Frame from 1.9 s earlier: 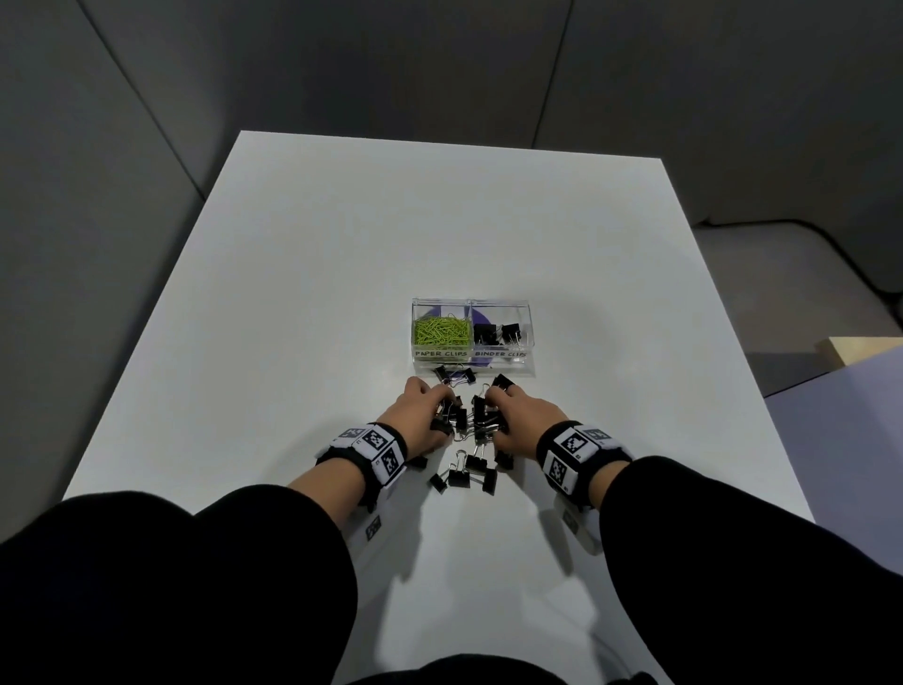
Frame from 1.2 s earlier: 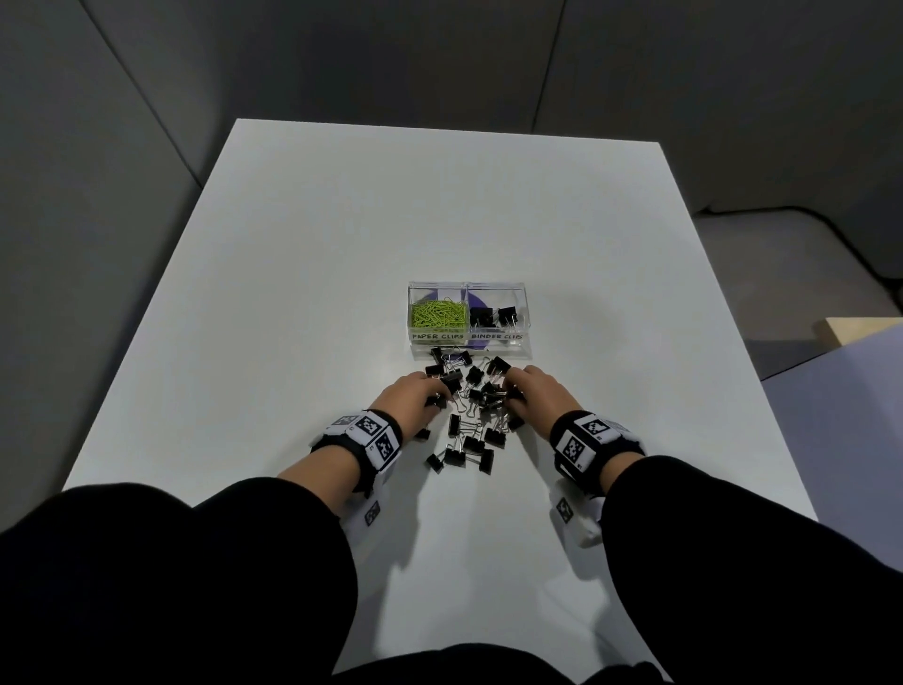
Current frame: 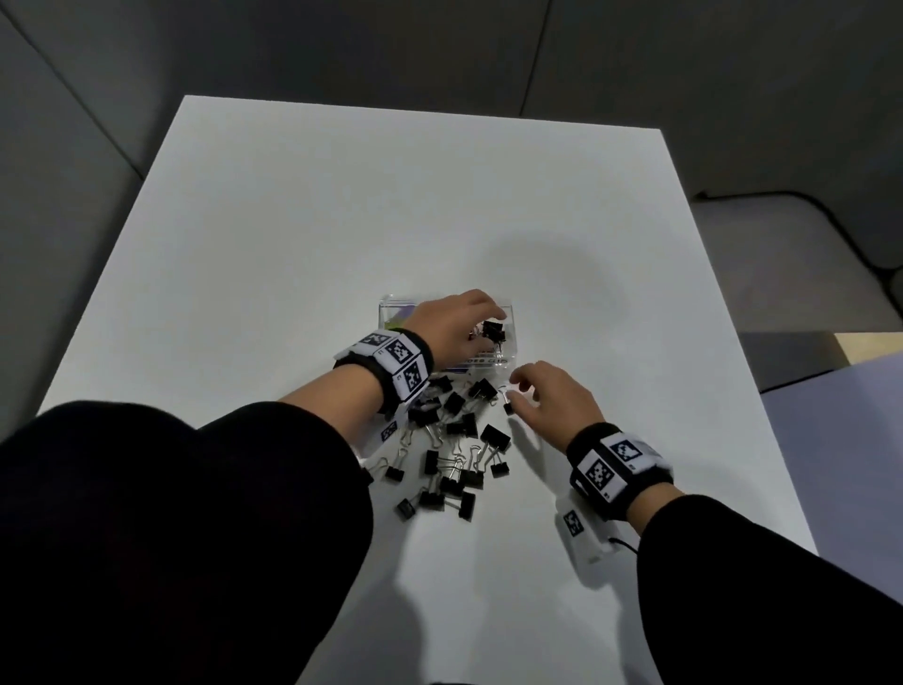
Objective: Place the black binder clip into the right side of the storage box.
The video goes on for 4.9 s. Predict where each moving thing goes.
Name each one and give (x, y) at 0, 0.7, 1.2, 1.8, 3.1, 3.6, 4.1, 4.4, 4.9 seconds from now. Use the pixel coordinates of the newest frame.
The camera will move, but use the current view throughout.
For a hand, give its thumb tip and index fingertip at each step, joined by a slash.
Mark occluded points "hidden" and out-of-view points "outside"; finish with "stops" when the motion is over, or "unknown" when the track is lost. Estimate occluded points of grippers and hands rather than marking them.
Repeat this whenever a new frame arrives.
black binder clip: hidden hidden hidden (474, 439) (481, 425) (509, 413) (492, 310) (490, 334) hidden
black binder clip: hidden hidden hidden hidden (426, 433) (408, 420) (427, 324) (466, 298) hidden
left hand: (492, 333)/(505, 312) (432, 433)/(439, 382) (409, 496)/(419, 408) (436, 476)/(436, 429) (430, 436)/(435, 423) (407, 418)/(424, 418) (439, 326)/(449, 323) (472, 298)/(480, 297) (455, 387)/(463, 372)
right hand: (506, 390)/(509, 378) (453, 448)/(456, 379) (492, 502)/(480, 403) (463, 481)/(467, 416) (473, 441)/(468, 417) (497, 419)/(493, 406) (484, 314)/(490, 292) (511, 336)/(506, 327) (470, 436)/(460, 380)

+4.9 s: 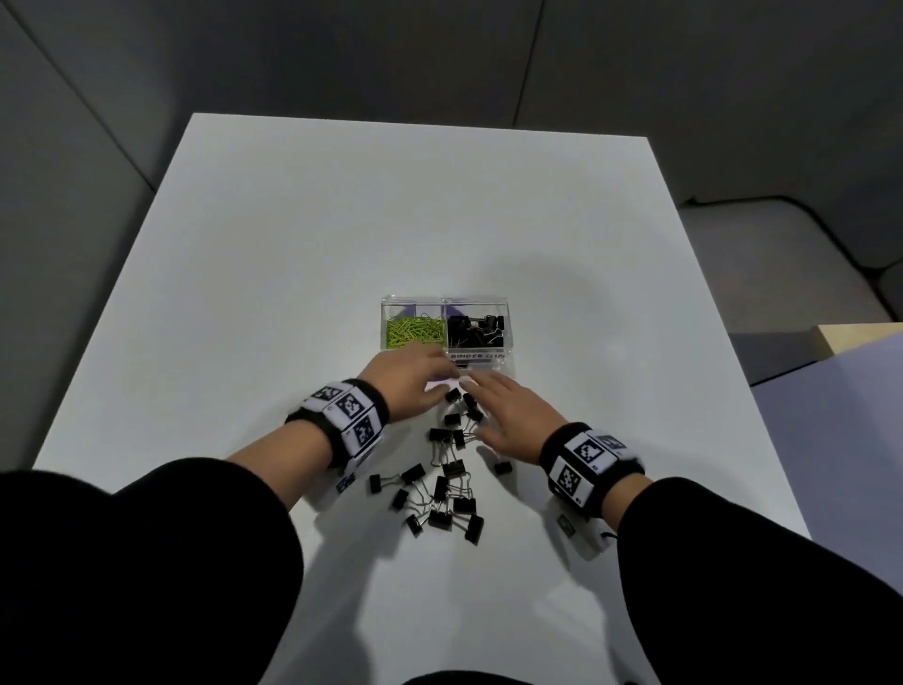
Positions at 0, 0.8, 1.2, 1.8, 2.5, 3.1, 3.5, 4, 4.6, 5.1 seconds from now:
black binder clip: hidden hidden hidden hidden (401, 496) (406, 489) (403, 461) (425, 326) (482, 297) hidden
black binder clip: hidden hidden hidden (489, 497) (489, 497) (485, 501) (489, 502) (510, 372) hidden hidden
left hand: (456, 379)/(464, 366) (392, 492)/(408, 459) (451, 519)/(452, 429) (440, 470)/(440, 446) (396, 437)/(376, 468) (425, 486)/(386, 475) (402, 458)/(387, 460) (432, 328)/(420, 336) (481, 298)/(478, 289) (450, 397)/(456, 387)
right hand: (472, 426)/(461, 374) (497, 487)/(490, 440) (485, 488)/(478, 444) (498, 452)/(489, 451) (488, 472)/(516, 490) (490, 483)/(499, 492) (481, 487)/(499, 487) (497, 378)/(505, 392) (513, 307)/(501, 306) (467, 428)/(456, 413)

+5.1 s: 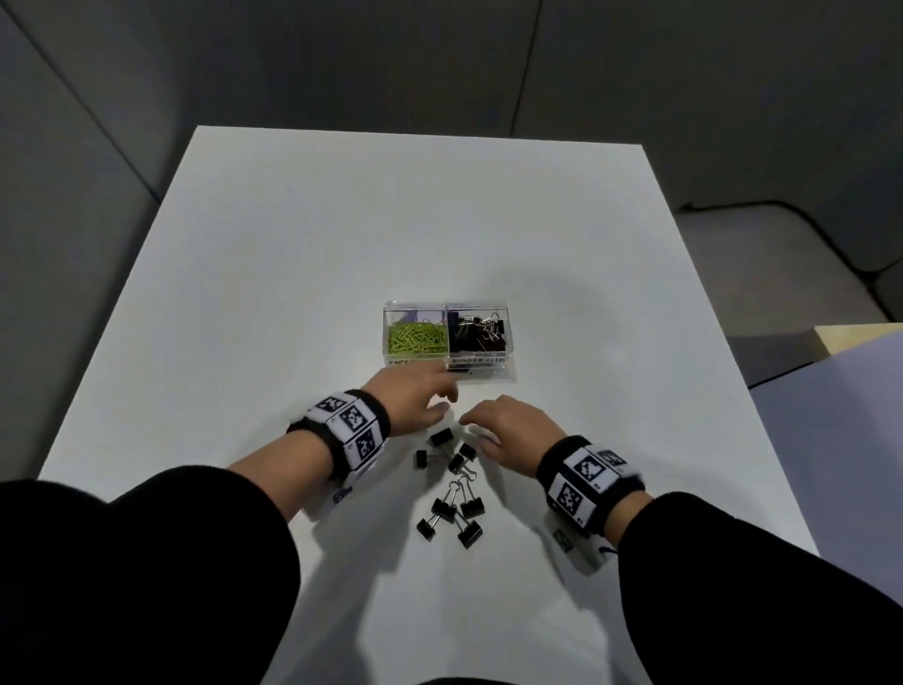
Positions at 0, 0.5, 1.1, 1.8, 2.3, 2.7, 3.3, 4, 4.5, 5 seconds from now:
black binder clip: (470, 534) (470, 534) (470, 534) (470, 534) (470, 534) (470, 534) (447, 507) (470, 500) (558, 342) hidden
black binder clip: (426, 530) (426, 530) (426, 530) (426, 530) (426, 530) (426, 530) (426, 530) (417, 526) (420, 493) hidden
black binder clip: (473, 507) (473, 507) (473, 507) (485, 495) (493, 487) (500, 480) hidden hidden hidden hidden
black binder clip: (443, 510) (443, 510) (443, 510) (443, 510) (444, 509) (453, 493) hidden hidden hidden hidden
left hand: (453, 401)/(458, 391) (438, 455)/(446, 434) (426, 457)/(438, 440) (433, 441)/(397, 466) (446, 511)/(413, 490) (457, 487)/(443, 472) (433, 482)/(418, 491) (414, 531)/(418, 492) (424, 497)/(414, 481) (421, 385)/(432, 387)
right hand: (469, 431)/(459, 416) (466, 464)/(472, 444) (493, 448)/(489, 457) (488, 502)/(486, 490) (484, 487)/(479, 460) (498, 492)/(508, 487) (436, 510)/(458, 492) (473, 510)/(479, 499) (555, 348)/(561, 354) (454, 318)/(454, 315)

